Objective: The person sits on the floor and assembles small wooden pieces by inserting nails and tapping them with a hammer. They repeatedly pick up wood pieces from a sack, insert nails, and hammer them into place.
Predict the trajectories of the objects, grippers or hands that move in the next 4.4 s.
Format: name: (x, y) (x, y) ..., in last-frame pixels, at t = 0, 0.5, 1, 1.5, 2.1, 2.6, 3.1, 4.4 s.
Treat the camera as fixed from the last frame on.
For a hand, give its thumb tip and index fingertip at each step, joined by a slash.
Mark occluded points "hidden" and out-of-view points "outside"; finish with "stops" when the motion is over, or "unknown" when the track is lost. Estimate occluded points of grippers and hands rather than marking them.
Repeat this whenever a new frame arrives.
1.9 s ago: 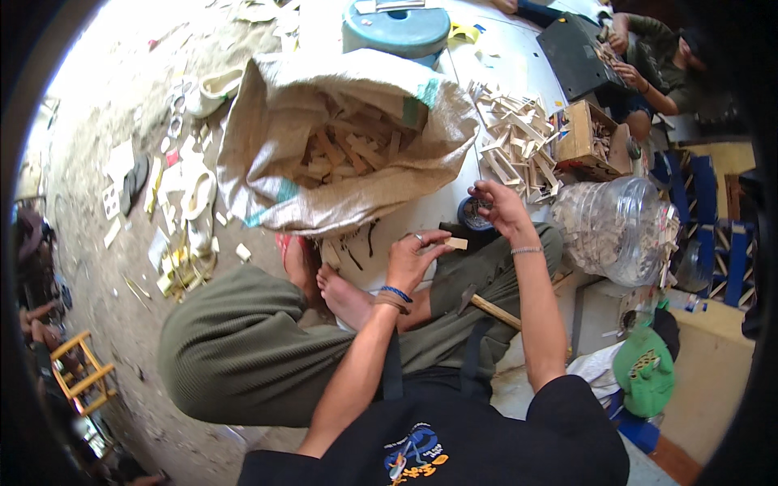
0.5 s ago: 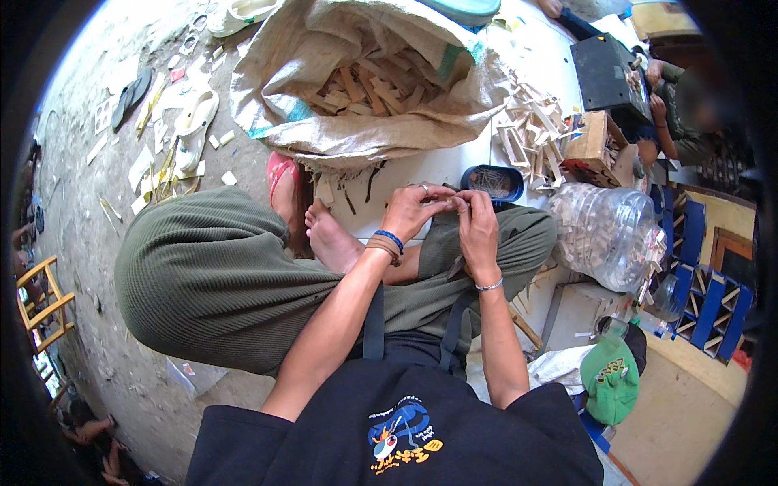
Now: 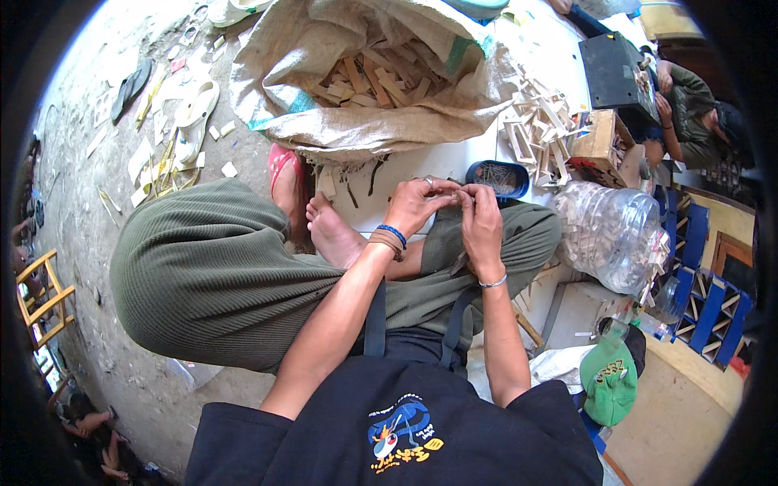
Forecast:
wooden-handled hammer: (470, 272) (470, 272) (470, 272) (470, 272) (470, 272) (470, 272) (494, 281) (485, 238)
left hand: (453, 198)/(455, 187) (451, 199)/(453, 188) (450, 200)/(454, 187) (451, 199)/(453, 186) (453, 200)/(451, 189) (443, 198)/(442, 193) stops
right hand: (465, 194)/(468, 192) (463, 198)/(463, 188) (459, 200)/(459, 191) (469, 194)/(470, 183) (460, 194)/(461, 191) (479, 219)/(487, 216) (502, 306)/(508, 291) (482, 273)/(493, 244)

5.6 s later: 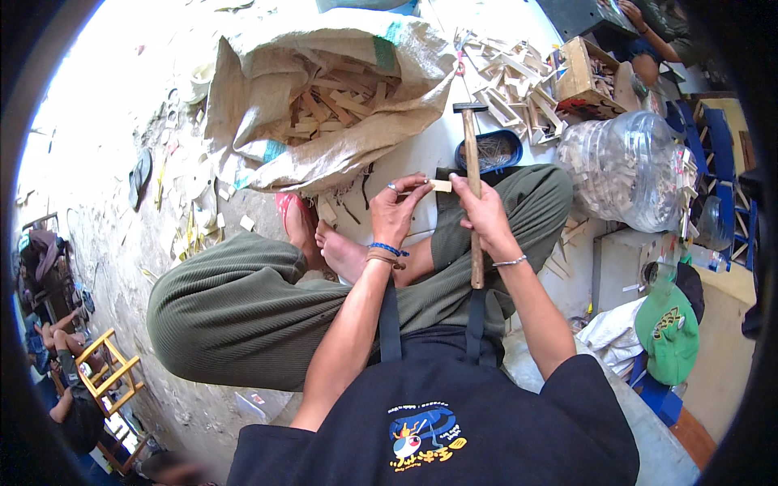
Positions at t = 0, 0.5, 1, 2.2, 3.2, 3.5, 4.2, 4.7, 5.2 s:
wooden-handled hammer: (473, 176) (468, 173) (474, 175) (483, 214) (482, 208) (474, 211) (483, 209) (470, 212) (477, 209)
left hand: (426, 188)/(422, 179) (431, 193)/(429, 181) (428, 188)/(427, 179) (435, 189)/(430, 182) (429, 185)/(416, 165) stops
right hand: (453, 179)/(452, 185) (449, 177)/(452, 192) (465, 181)/(468, 185) (493, 247)/(491, 217) (493, 243)/(493, 212) (493, 243)/(485, 211) stops

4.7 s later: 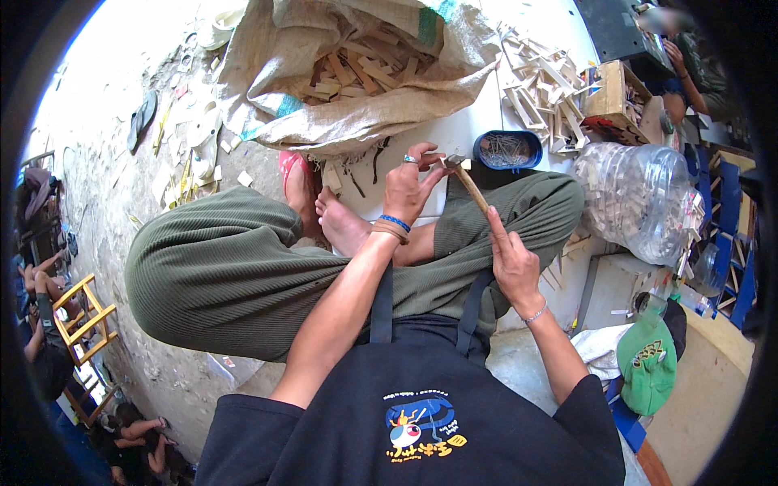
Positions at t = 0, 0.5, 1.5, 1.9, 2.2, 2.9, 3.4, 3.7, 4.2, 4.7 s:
wooden-handled hammer: (484, 205) (491, 204) (482, 208) (517, 263) (520, 270) stops
small wooden slat frame: (455, 165) (451, 164) (458, 166) (462, 163) (482, 178) (507, 197) (512, 204) (509, 203) (455, 178) (419, 154)
left hand: (445, 170)/(429, 147) (445, 170)/(430, 148) (446, 171)/(431, 147) (452, 174)/(444, 157) (477, 188)/(475, 165) (491, 215)/(504, 180) (494, 223)/(512, 184) (491, 222)/(508, 183) (470, 204)/(466, 137) (401, 170)/(406, 155)
right hand: (497, 240)/(496, 209) (496, 238)/(500, 208) (494, 239)/(494, 208) (527, 275)/(536, 265) (531, 241)/(540, 224) (511, 218)/(521, 179) (515, 223)/(526, 187) unknown

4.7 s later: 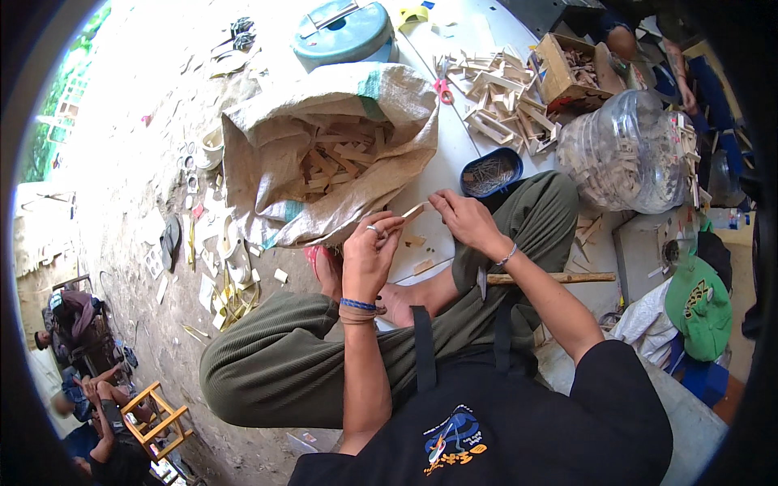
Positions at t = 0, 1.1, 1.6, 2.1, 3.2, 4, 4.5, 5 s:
small wooden slat frame: (412, 213) (392, 217) (402, 216) (427, 219) (435, 221) stops
short wooden piece: (415, 239) (415, 239) (433, 231) (418, 220) stops
left hand: (400, 233)/(400, 219) (400, 220)/(386, 210) (415, 220)/(404, 208) (436, 223)/(427, 208) (440, 224)/(434, 209) (442, 223)/(434, 209) (441, 225)/(429, 212) (439, 226)/(430, 217)
right hand: (435, 199)/(438, 208) (433, 236)/(437, 222) (440, 226)/(444, 219) (441, 204)/(444, 195) (446, 203)/(447, 196) (445, 204)/(448, 196) (445, 206)/(447, 198) (504, 172)/(503, 165)

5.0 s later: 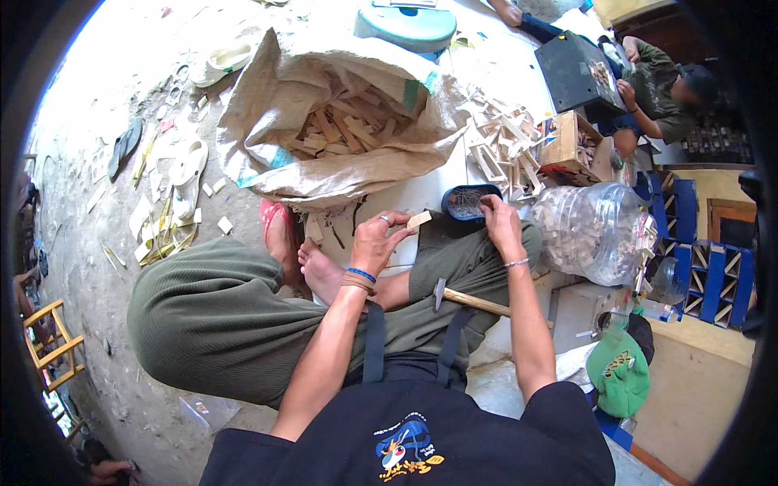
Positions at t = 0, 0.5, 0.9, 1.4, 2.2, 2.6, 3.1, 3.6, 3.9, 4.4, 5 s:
right hand: (482, 205)/(483, 199) (489, 204)/(491, 207) (487, 206)/(492, 206) (492, 207)/(492, 199) (458, 208)/(461, 205) (424, 225)/(425, 219) (421, 228)/(424, 223) (425, 229)/(421, 221) (430, 216)/(431, 202) (424, 215)/(427, 206) (419, 215)/(423, 206)

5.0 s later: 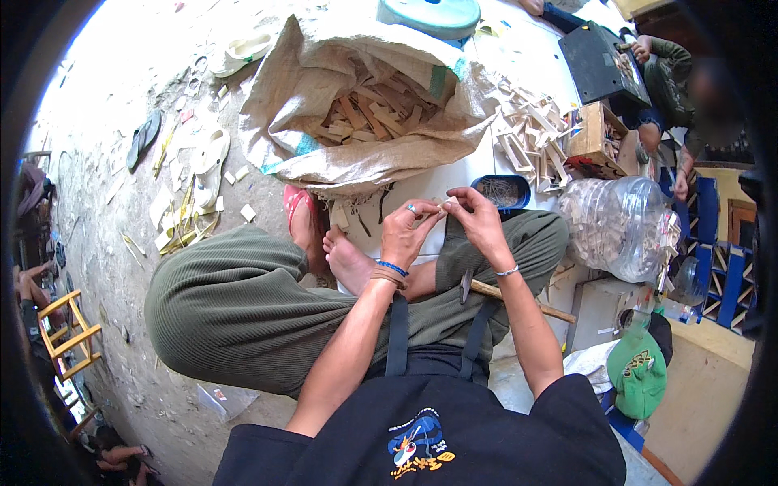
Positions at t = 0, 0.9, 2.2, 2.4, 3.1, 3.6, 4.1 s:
wooden-handled hammer: (503, 295) (507, 298) (485, 241) (480, 244) (485, 196) (474, 194) (473, 192)
right hand: (447, 204)/(450, 194) (520, 312)/(529, 296) (502, 276)/(497, 247) (499, 278)/(494, 249) (470, 207)/(475, 202) (455, 199)/(454, 203) (456, 198)/(453, 202)

